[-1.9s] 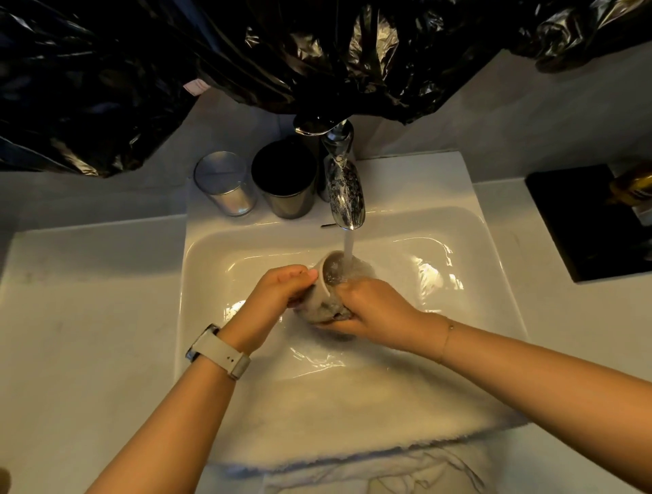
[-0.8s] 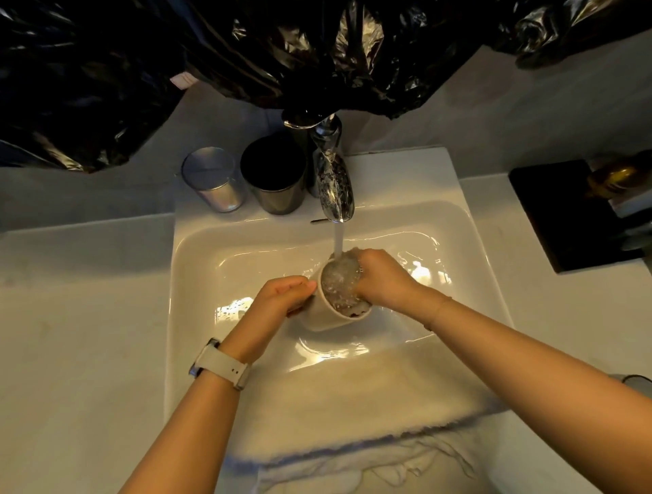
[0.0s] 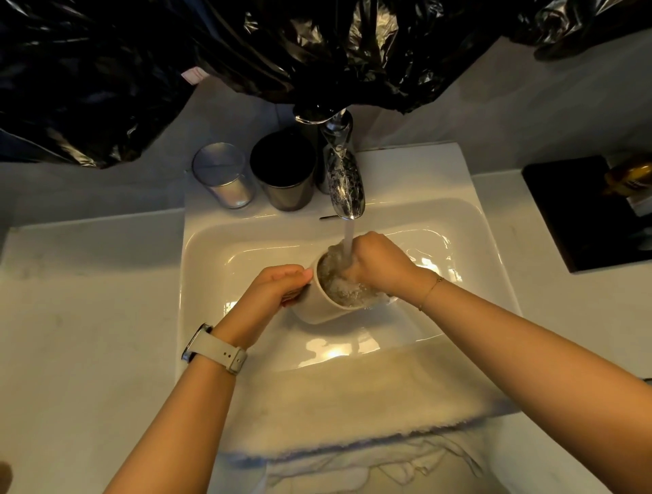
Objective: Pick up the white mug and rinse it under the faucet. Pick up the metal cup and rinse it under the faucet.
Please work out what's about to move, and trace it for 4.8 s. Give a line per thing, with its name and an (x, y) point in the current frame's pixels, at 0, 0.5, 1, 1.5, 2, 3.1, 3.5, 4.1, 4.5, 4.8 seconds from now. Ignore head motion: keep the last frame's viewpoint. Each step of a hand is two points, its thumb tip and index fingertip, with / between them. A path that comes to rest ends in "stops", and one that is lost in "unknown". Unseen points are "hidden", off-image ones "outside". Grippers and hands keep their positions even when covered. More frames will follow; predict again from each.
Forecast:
white ceramic mug: (332, 291) (335, 311) (337, 312) (336, 312) (321, 290) (412, 266) (409, 169) (381, 153) stops
gray cleaning cloth: (344, 277) (353, 278) (352, 283) (352, 284) (408, 312) (509, 285) (490, 249) (490, 248) (615, 319) outside
left hand: (313, 270)/(308, 295) (317, 278)/(296, 292) (316, 281)/(296, 295) (315, 283)/(297, 300) (326, 281)/(309, 303) (377, 271)/(386, 306) (401, 199)/(419, 217) (384, 179)/(388, 181) (491, 299)/(491, 275) (598, 382)/(617, 356)
right hand: (339, 266)/(353, 275) (346, 281)/(340, 254) (346, 286)/(341, 263) (351, 286)/(354, 283) (401, 290)/(392, 296) (504, 265)/(518, 249) (475, 239)/(477, 235) (482, 233)/(481, 230) (612, 294)/(616, 292) outside

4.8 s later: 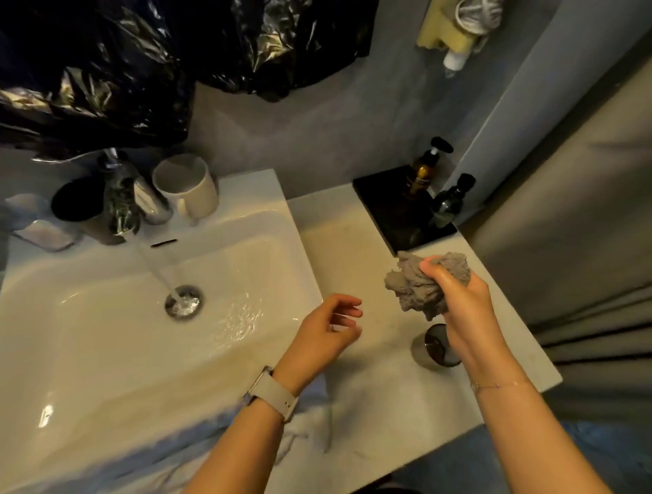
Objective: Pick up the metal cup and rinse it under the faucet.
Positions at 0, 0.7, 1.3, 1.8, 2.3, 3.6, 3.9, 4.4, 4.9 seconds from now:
smoky gray tumbler cup: (436, 347) (439, 347) (287, 302) (119, 315) (126, 320) (173, 273) (170, 283) (160, 284) (158, 280)
gray cleaning cloth: (425, 283) (481, 289) (346, 274) (196, 286) (206, 305) (200, 269) (193, 245) (173, 270) (169, 276)
left hand: (356, 329)/(360, 304) (456, 368)/(438, 324) (308, 331)/(280, 275) (128, 338)/(130, 286) (123, 338)/(136, 290) (143, 255)/(177, 263) (142, 263)/(162, 271) (130, 255)/(148, 268) (141, 252)/(153, 263)
right hand: (422, 262)/(421, 262) (475, 273)/(478, 270) (336, 257)/(336, 255) (188, 269)/(191, 266) (216, 259)/(206, 283) (186, 263)/(188, 257) (189, 231)/(200, 251) (169, 255)/(167, 259) (158, 271)/(158, 274)

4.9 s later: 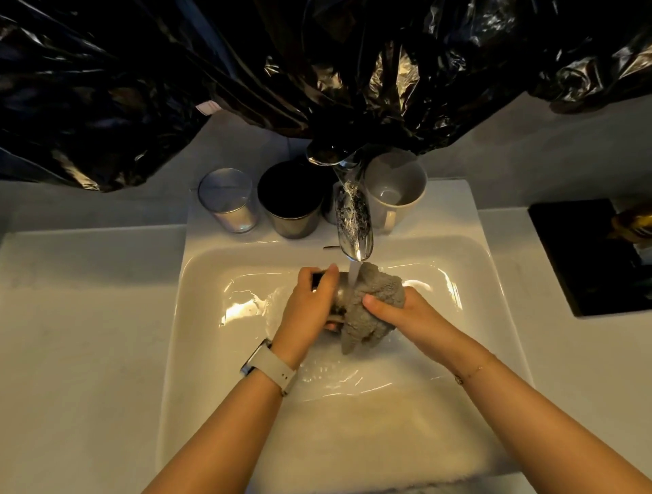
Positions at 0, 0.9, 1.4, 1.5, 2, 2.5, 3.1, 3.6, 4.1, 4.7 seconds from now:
smoky gray tumbler cup: (336, 294) (331, 297) (335, 297) (337, 293) (324, 300) (333, 298) (328, 290) stops
gray cleaning cloth: (371, 306) (351, 292) (358, 293) (359, 291) (347, 295) (360, 293) (358, 288) stops
left hand: (333, 262)/(332, 272) (314, 268)/(329, 280) (320, 259)/(327, 272) (323, 261)/(328, 273) (312, 267)/(337, 294) (327, 275)/(336, 271) (322, 262)/(338, 268) (320, 266)/(336, 273) (316, 266)/(339, 268) (312, 259)/(341, 273)
right hand: (363, 299)/(353, 297) (335, 289)/(370, 264) (337, 312)/(331, 291) (336, 305)/(330, 288) (331, 331)/(329, 298) (340, 303)/(334, 288) (338, 303)/(336, 287) (342, 280)/(338, 279) (341, 280)/(338, 282) (332, 299)/(331, 290)

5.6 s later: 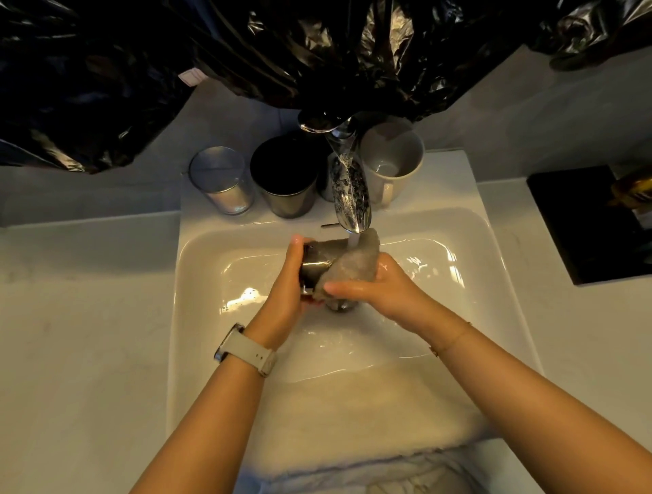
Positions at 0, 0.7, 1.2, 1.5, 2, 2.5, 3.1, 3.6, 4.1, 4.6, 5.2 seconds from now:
smoky gray tumbler cup: (325, 265) (331, 277) (321, 278) (317, 306) (346, 295) (343, 270) (319, 271) (334, 275) (327, 274) (327, 291) (338, 280)
gray cleaning cloth: (352, 266) (363, 274) (350, 268) (345, 269) (381, 246) (369, 268) (341, 290) (370, 275) (358, 275) (339, 278) (367, 260)
left hand: (304, 235)/(331, 244) (308, 252)/(321, 256) (298, 255)/(315, 261) (329, 259)/(352, 276) (345, 249)/(367, 259) (329, 229)/(362, 246) (299, 237)/(339, 259) (311, 242)/(344, 250) (310, 226)/(352, 247) (312, 242)/(353, 264) (309, 238)/(350, 250)
right hand: (328, 286)/(326, 273) (347, 268)/(334, 280) (337, 264)/(326, 275) (329, 279)/(322, 282) (368, 238)/(371, 223) (355, 267)/(362, 246) (332, 287)/(324, 264) (362, 276)/(365, 254) (349, 275)/(349, 261) (335, 288)/(324, 269) (356, 252)/(355, 232)

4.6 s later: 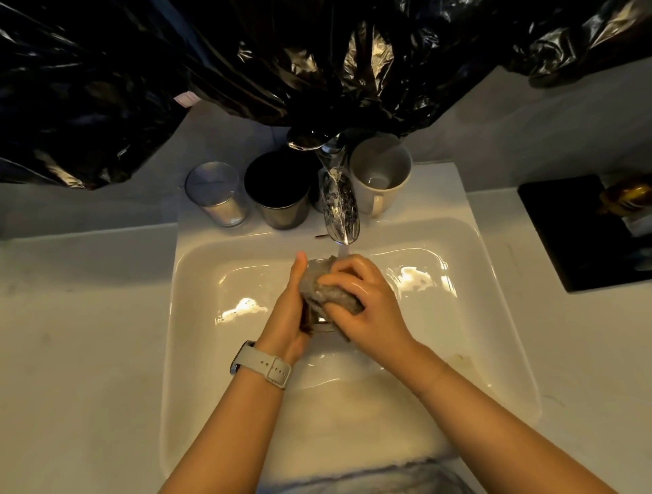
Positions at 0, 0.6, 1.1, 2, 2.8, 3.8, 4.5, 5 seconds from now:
smoky gray tumbler cup: (320, 300) (330, 290) (329, 298) (327, 284) (322, 292) (324, 290) (329, 297) (328, 279)
gray cleaning cloth: (330, 288) (358, 270) (353, 278) (354, 279) (348, 282) (355, 291) (365, 279) (388, 304)
left hand: (305, 253)/(344, 274) (302, 249)/(342, 260) (327, 248)/(360, 275) (308, 247)/(348, 257) (318, 245)/(348, 258) (328, 255)/(353, 267) (355, 306)/(329, 267) (316, 255)/(339, 269)
right hand: (326, 297)/(316, 279) (347, 262)/(345, 243) (340, 269)/(341, 249) (340, 264)/(345, 266) (334, 272)/(337, 263) (344, 283)/(351, 286) (359, 264)/(350, 266) (380, 285)/(391, 267)

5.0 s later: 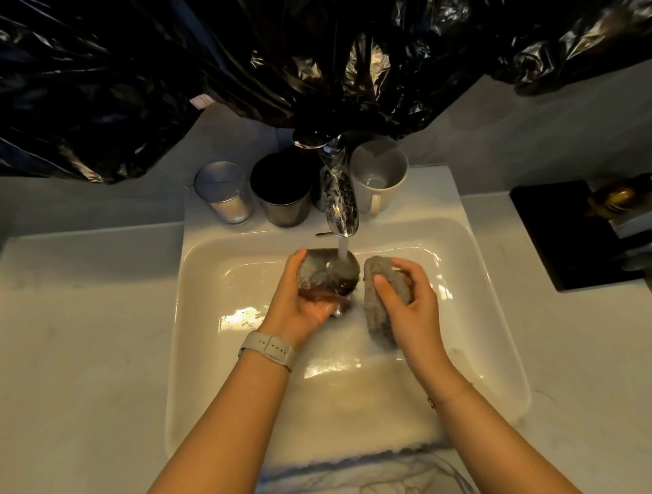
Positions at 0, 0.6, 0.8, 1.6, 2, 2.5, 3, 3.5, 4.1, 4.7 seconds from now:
smoky gray tumbler cup: (328, 273) (325, 290) (320, 282) (318, 269) (313, 274) (312, 273) (322, 274) (312, 272) (349, 266) (339, 291)
gray cleaning cloth: (385, 295) (350, 290) (359, 284) (344, 266) (344, 275) (340, 295) (349, 323) (352, 310) (373, 322) (413, 320)
left hand: (317, 249)/(339, 264) (321, 264)/(341, 277) (314, 258)/(330, 267) (314, 248)/(335, 259) (310, 253)/(322, 257) (319, 255)/(310, 248) (338, 270)/(323, 246) (336, 263)/(301, 251) (375, 283)/(348, 241) (363, 312)/(338, 276)
right hand: (377, 278)/(388, 261) (338, 275)/(339, 263) (348, 281)/(351, 273) (328, 263)/(342, 232) (326, 247)/(332, 240) (325, 244)/(324, 260) (337, 251)/(324, 264) (347, 256)/(343, 276) (374, 274)/(363, 278) (408, 281)/(403, 280)

